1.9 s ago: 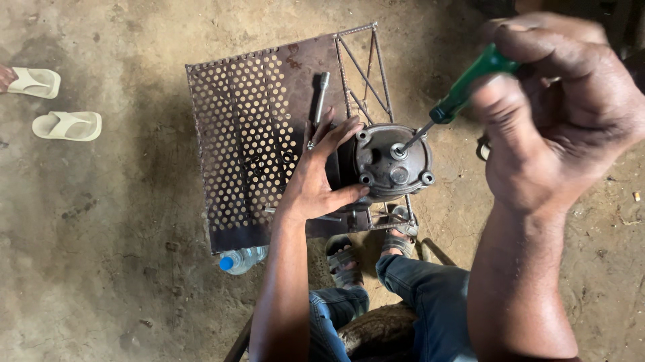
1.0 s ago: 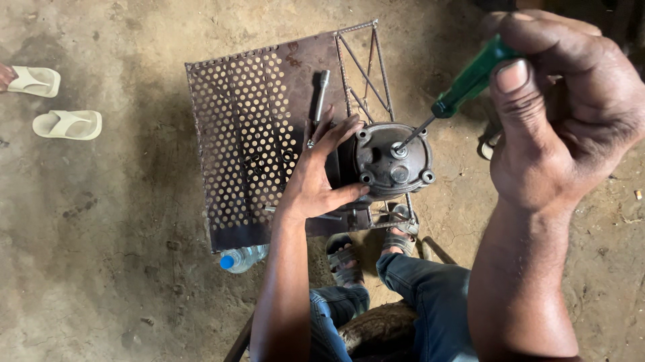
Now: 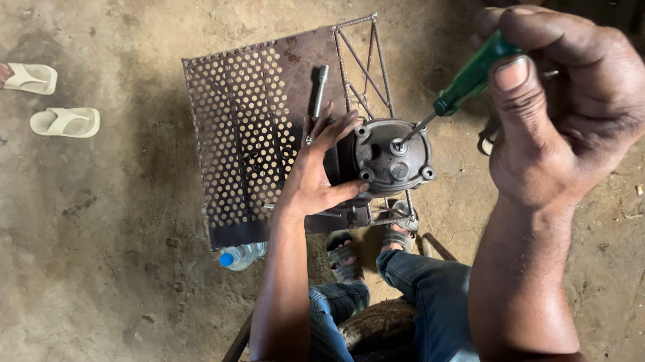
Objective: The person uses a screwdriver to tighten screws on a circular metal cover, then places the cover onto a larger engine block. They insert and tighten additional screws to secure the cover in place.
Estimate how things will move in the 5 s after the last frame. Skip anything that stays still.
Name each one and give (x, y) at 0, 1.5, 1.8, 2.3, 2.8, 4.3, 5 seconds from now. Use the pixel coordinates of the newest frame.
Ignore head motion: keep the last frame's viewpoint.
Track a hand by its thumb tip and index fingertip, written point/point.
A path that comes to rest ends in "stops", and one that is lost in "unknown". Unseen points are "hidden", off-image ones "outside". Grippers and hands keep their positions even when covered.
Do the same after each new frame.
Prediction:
green-handled screwdriver: (455, 96) (449, 98) (455, 96) (455, 91) (511, 88) (538, 120) (533, 120)
steel hex bolt: hidden hidden hidden hidden hidden (318, 153) (365, 168)
right hand: (498, 64)/(525, 39) (469, 69)/(512, 41) (471, 69)/(519, 31) (486, 66)/(530, 38) (544, 67)/(576, 43) (541, 75)/(546, 59) (553, 75)/(553, 58)

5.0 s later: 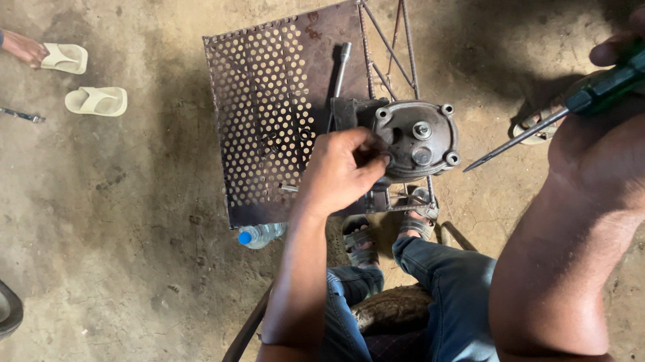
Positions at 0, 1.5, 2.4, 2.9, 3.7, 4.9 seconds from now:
green-handled screwdriver: (574, 106) (577, 106) (578, 102) (577, 96) (568, 105) (410, 100)
left hand: (384, 158)/(383, 150) (392, 173)/(390, 149) (386, 173)/(382, 156) (382, 174)/(381, 156) (300, 125)/(298, 113) (302, 165)/(295, 149)
right hand: (601, 54)/(604, 35) (610, 59)/(601, 37) (632, 52)/(614, 24) outside (633, 65)/(594, 49) (367, 126)/(371, 89)

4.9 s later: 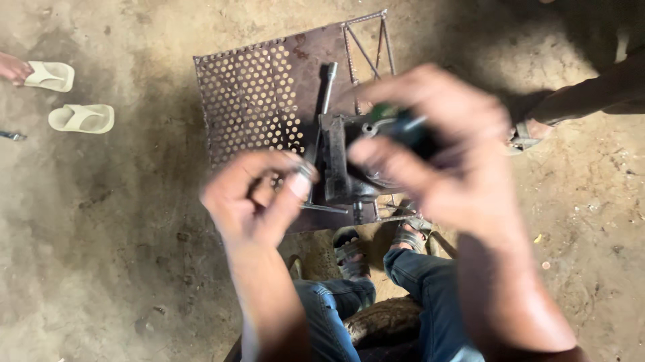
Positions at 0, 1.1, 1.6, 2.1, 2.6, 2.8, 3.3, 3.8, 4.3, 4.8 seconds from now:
green-handled screwdriver: (398, 123) (381, 150) (278, 139) (291, 149) (297, 152) (300, 151) (303, 153) (305, 152) (298, 163) (298, 163)
steel hex bolt: (303, 171) (498, 63) (437, 110) (426, 122) (426, 124) (425, 123) (422, 122) (424, 123) (422, 123) (419, 124)
left hand: (294, 185)/(287, 169) (382, 172)/(385, 140) (295, 141)/(283, 133) (296, 157)/(290, 147) (304, 158)/(290, 148) (305, 158)/(290, 147) (307, 157)/(290, 152) (307, 155)/(289, 150) (309, 140)/(304, 141) (376, 187)/(365, 166)
right hand: (358, 148)/(360, 113) (512, 71)/(512, 60) (444, 112)/(450, 107) (435, 127)/(437, 117) (426, 128)/(429, 116) (422, 127)/(429, 117) (424, 125)/(425, 114) (423, 129)/(430, 118) (424, 128)/(427, 119) (423, 129)/(424, 118)

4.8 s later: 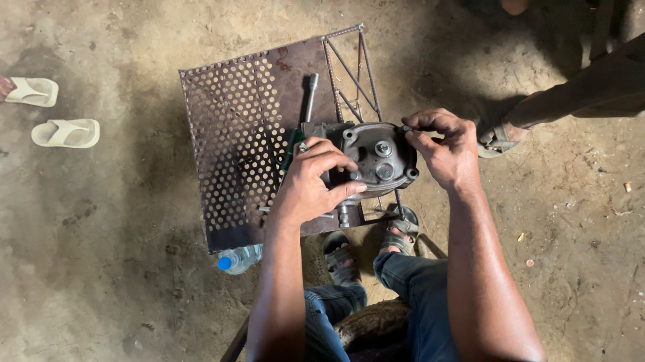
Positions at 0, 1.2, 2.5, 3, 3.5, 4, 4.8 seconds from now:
steel hex bolt: hidden hidden hidden hidden hidden (242, 157) (358, 147)
left hand: (363, 189)/(352, 169) (360, 186)/(358, 168) (357, 182)/(353, 173) (268, 144)/(266, 137) (252, 159)/(243, 149) (246, 153)/(241, 148) (356, 153)/(351, 135)
right hand: (409, 133)/(409, 123) (406, 130)/(415, 123) (408, 131)/(413, 124) (411, 131)/(416, 124) (412, 129)/(416, 121) (408, 130)/(412, 122) (376, 154)/(375, 139)

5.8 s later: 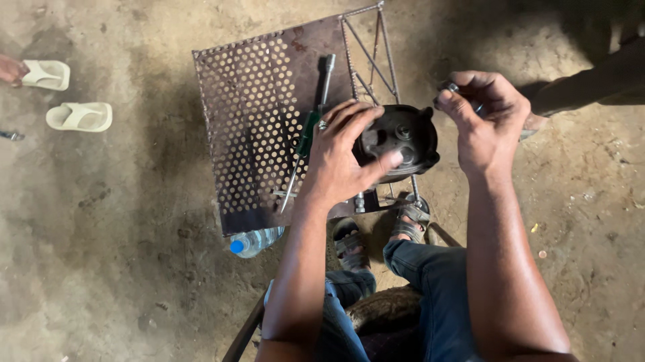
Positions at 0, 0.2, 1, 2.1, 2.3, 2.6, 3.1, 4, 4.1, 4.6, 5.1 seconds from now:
steel hex bolt: (446, 92) (452, 102) (438, 151) stops
left hand: (398, 158)/(376, 109) (406, 183)/(390, 94) (402, 181)/(385, 95) (401, 182)/(385, 96) (402, 182)/(386, 96) (401, 183)/(386, 96) (401, 182)/(387, 96) (401, 183)/(387, 96) (402, 183)/(388, 96) (402, 183)/(387, 98) (292, 152)/(280, 150)
right hand: (444, 93)/(454, 80) (451, 105)/(459, 92) (441, 164)/(445, 142) (435, 159)/(442, 149) (431, 157)/(444, 152) (434, 159)/(443, 152) (433, 159)/(446, 151) (437, 163)/(446, 148) (437, 163)/(443, 148) (436, 159)/(445, 154) (439, 160)/(447, 147)

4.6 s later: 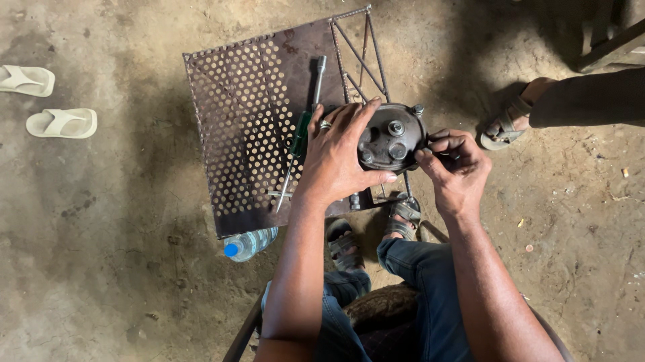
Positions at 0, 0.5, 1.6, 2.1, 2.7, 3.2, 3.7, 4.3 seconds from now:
green-handled screwdriver: (294, 156) (294, 156) (376, 88) (429, 70) (424, 71) (424, 80) (429, 71) (427, 62)
left hand: (393, 180)/(375, 97) (282, 155)/(269, 153) (362, 130)/(354, 122) (373, 132)/(382, 115) (372, 133)/(385, 112) (369, 135)/(387, 114) (371, 136)/(382, 112) (390, 174)/(379, 104)
right hand: (424, 156)/(432, 150) (427, 157)/(433, 143) (360, 97)/(376, 8) (428, 64)/(456, 5) (418, 62)/(444, 8) (431, 53)/(458, 8) (443, 52)/(471, 16) (436, 40)/(460, 8)

